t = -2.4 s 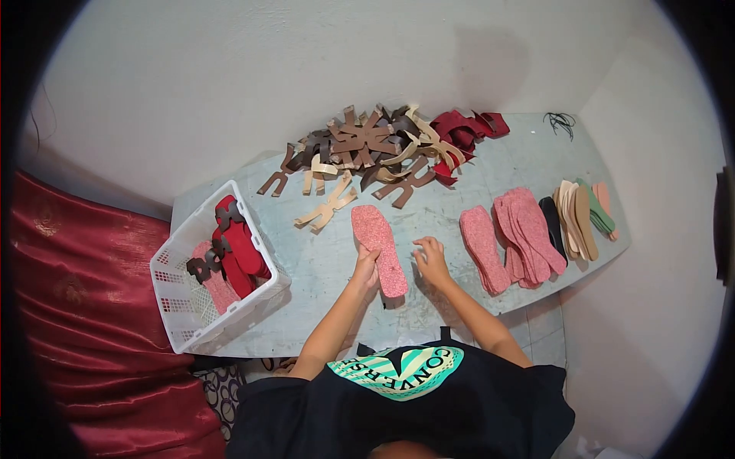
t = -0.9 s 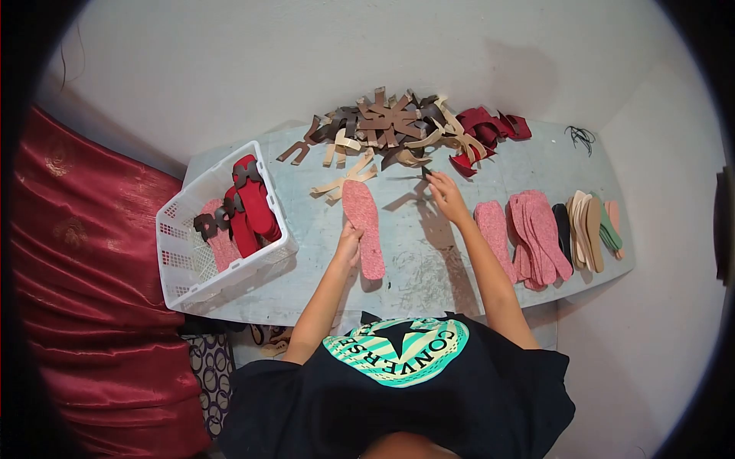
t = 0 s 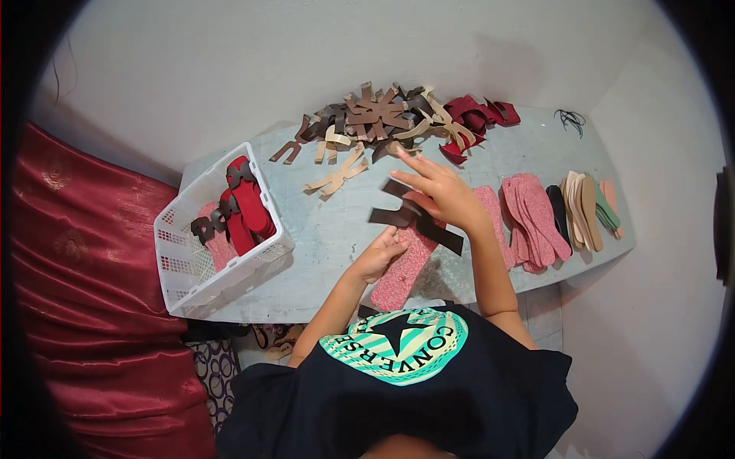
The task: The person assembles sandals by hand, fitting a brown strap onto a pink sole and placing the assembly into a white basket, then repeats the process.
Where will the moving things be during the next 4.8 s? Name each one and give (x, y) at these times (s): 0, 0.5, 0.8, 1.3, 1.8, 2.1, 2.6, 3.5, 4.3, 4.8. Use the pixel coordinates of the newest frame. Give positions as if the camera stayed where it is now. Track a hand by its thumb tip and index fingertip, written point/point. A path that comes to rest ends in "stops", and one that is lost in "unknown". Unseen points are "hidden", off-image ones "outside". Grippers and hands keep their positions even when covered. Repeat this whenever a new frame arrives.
pink patterned sandal sole: (411, 255) (402, 250) (396, 247) (392, 251) (391, 250) (389, 250) (387, 250) (393, 252) (396, 249) (368, 219)
dark brown H-shaped strap: (413, 215) (399, 217) (391, 218) (385, 222) (389, 222) (388, 223) (384, 223) (387, 222) (389, 219) (370, 208)
right hand: (411, 194)/(396, 173) (455, 233)/(462, 207) (442, 242)/(438, 232) (442, 241)/(437, 235) (447, 237)/(442, 230) (443, 240)/(439, 233) (440, 242)/(436, 235) (443, 239)/(439, 232) (447, 234)/(442, 227) (447, 234)/(451, 220)

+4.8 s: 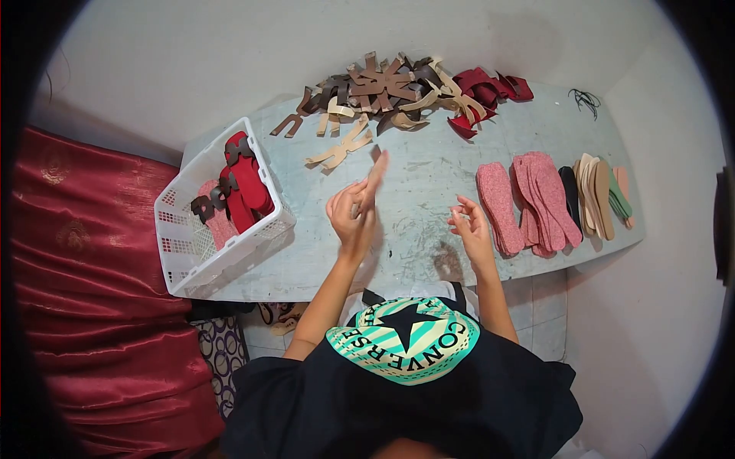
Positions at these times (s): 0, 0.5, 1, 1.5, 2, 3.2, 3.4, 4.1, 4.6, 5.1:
pink patterned sandal sole: (369, 195) (374, 247) stops
dark brown H-shaped strap: (371, 184) (392, 243) stops
left hand: (369, 195)/(366, 196) (391, 249)/(390, 245) (391, 264)/(391, 246) (394, 285)/(393, 245) (394, 283)/(392, 245) (395, 280)/(392, 247) (397, 265)/(392, 241) (395, 215)/(388, 211) (396, 220)/(398, 213) (401, 233)/(400, 228)
right hand: (454, 214)/(458, 197) (446, 249)/(445, 235) (426, 270)/(418, 256) (423, 267)/(416, 257) (408, 245)/(408, 241) (404, 241)/(412, 220) (403, 241)/(420, 203) (404, 242)/(423, 202) unknown

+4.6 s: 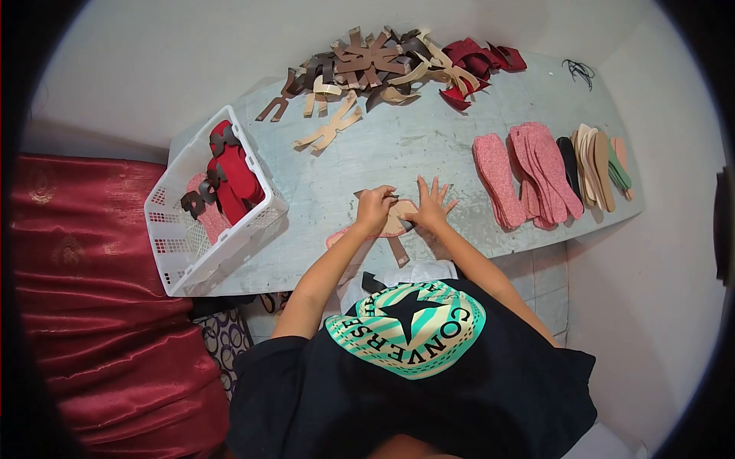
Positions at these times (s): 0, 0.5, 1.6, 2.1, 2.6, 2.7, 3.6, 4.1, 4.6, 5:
left hand: (392, 198)/(394, 191) (398, 211)/(397, 206) (396, 217)/(398, 210) (392, 219)/(395, 206) (392, 228)/(389, 209) (392, 233)/(390, 209) (396, 245)/(394, 235) (387, 221)/(385, 216) (388, 219)/(385, 214) (388, 218)/(380, 212)

